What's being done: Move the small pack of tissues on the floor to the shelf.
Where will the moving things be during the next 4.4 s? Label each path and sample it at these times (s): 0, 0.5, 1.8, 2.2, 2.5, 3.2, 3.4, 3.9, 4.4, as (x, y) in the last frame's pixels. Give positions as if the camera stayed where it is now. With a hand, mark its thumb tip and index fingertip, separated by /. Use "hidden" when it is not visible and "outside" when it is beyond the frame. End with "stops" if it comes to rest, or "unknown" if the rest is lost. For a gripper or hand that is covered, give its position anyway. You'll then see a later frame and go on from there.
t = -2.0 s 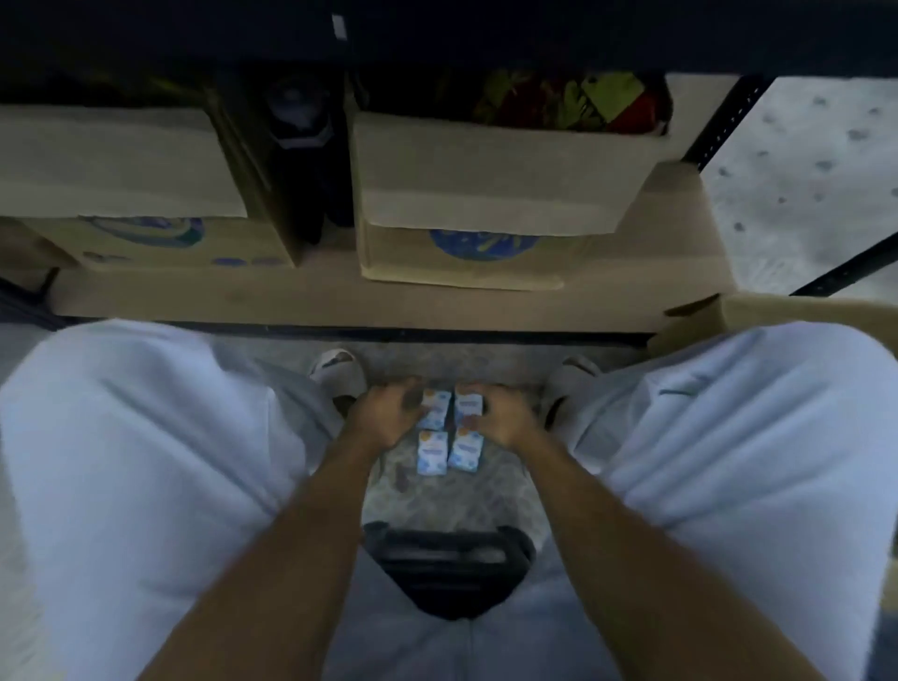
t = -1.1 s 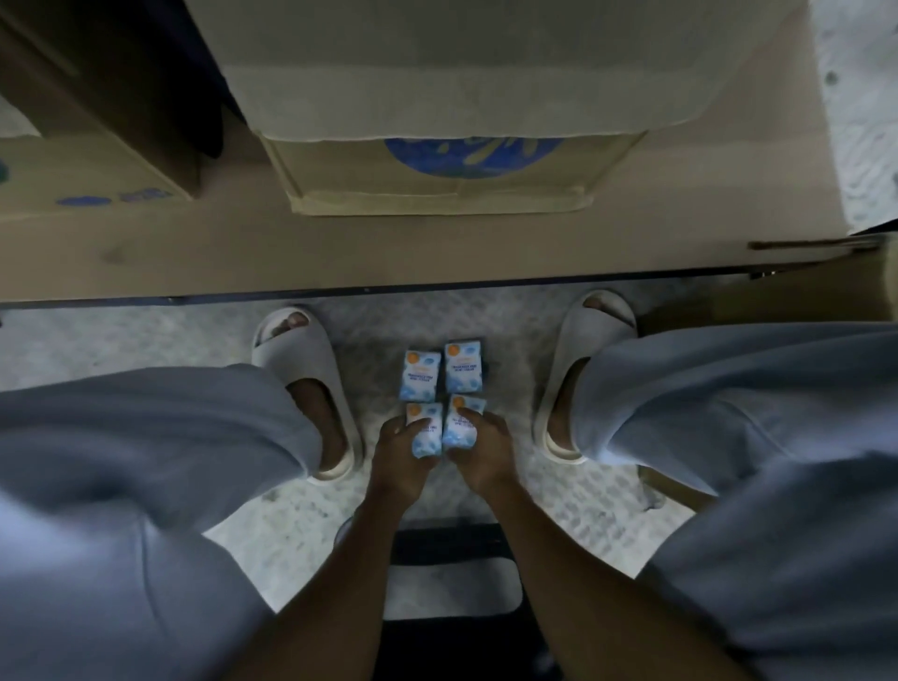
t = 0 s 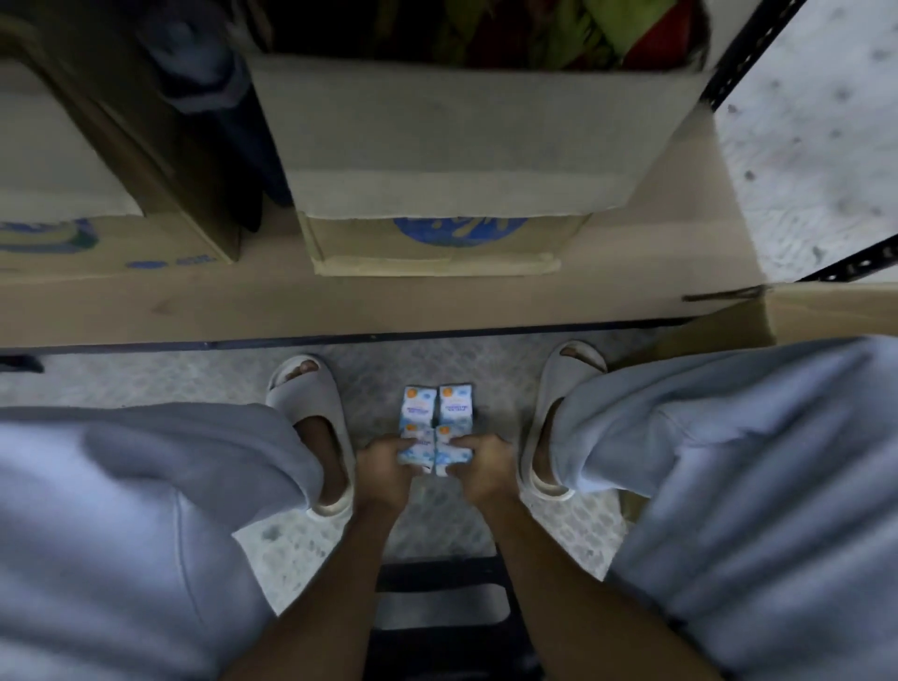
small blue tissue pack: (417, 449) (380, 392) hidden outside outside outside outside outside outside
small blue tissue pack: (453, 449) (458, 388) hidden outside outside outside outside outside outside
left hand: (419, 471)/(416, 445) (392, 413)/(377, 375) outside outside outside outside outside outside outside
right hand: (445, 467)/(450, 447) (446, 415)/(454, 373) outside outside outside outside outside outside outside

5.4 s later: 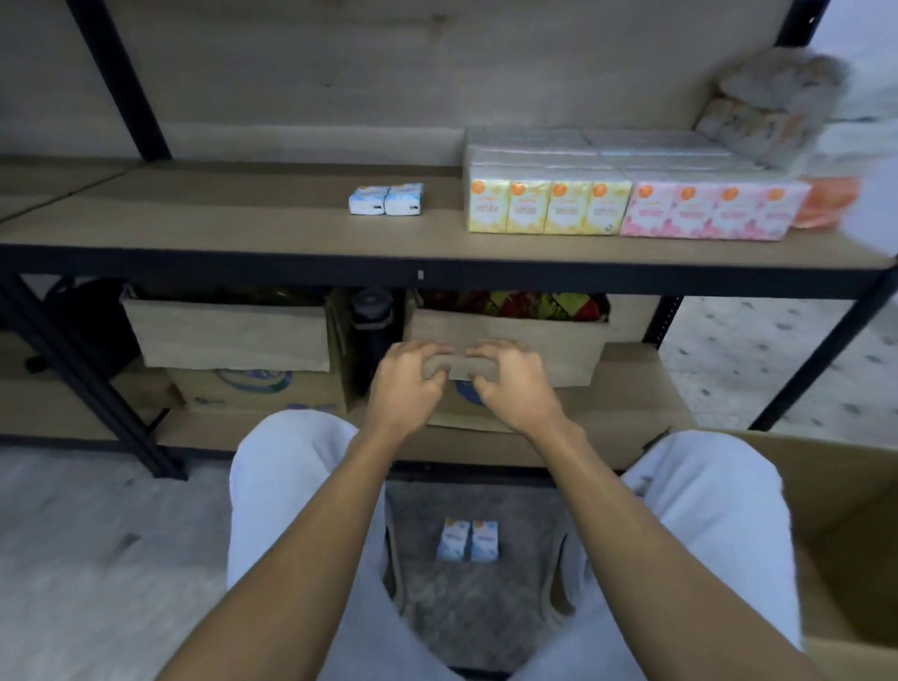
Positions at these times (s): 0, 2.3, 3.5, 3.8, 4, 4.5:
small blue tissue pack: (453, 539) (456, 549) (443, 413) (404, 317) (379, 260) (363, 224)
small blue tissue pack: (484, 541) (482, 552) (482, 412) (451, 313) (428, 256) (406, 224)
left hand: (441, 368)/(451, 349) (463, 558)/(456, 530) (454, 436)/(445, 406) (413, 346)/(400, 310) (389, 289)/(372, 250) (370, 232)/(356, 206)
right hand: (475, 376)/(466, 352) (480, 542)/(480, 534) (475, 434)/(479, 407) (440, 342)/(448, 309) (415, 283)/(424, 248) (391, 231)/(402, 208)

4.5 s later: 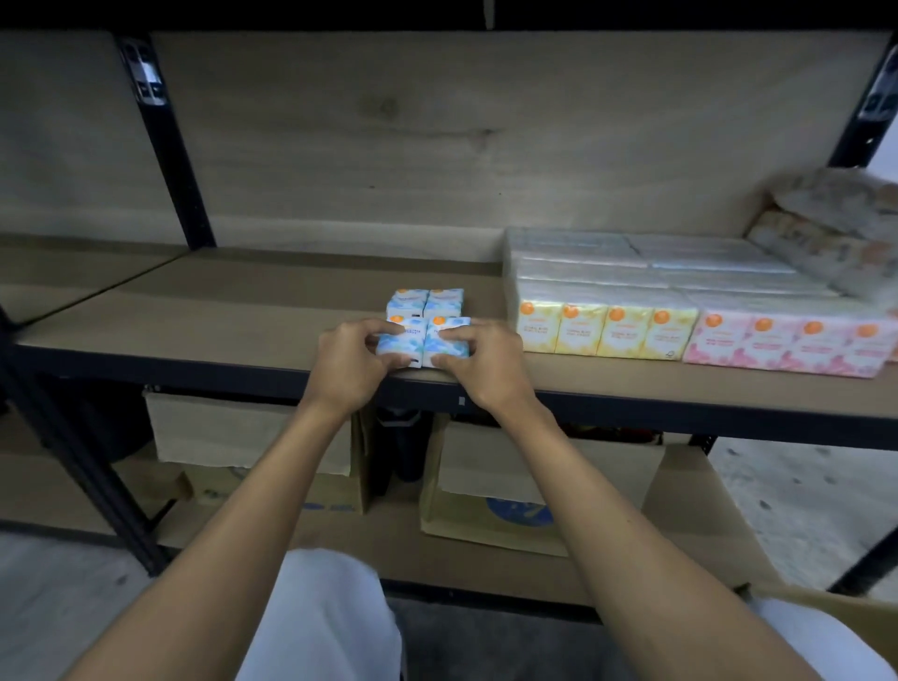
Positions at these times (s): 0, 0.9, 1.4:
left hand: (410, 357)/(397, 327) (405, 345)/(392, 321) (402, 341)/(389, 317)
right hand: (433, 357)/(445, 330) (422, 343)/(435, 320) (424, 341)/(437, 318)

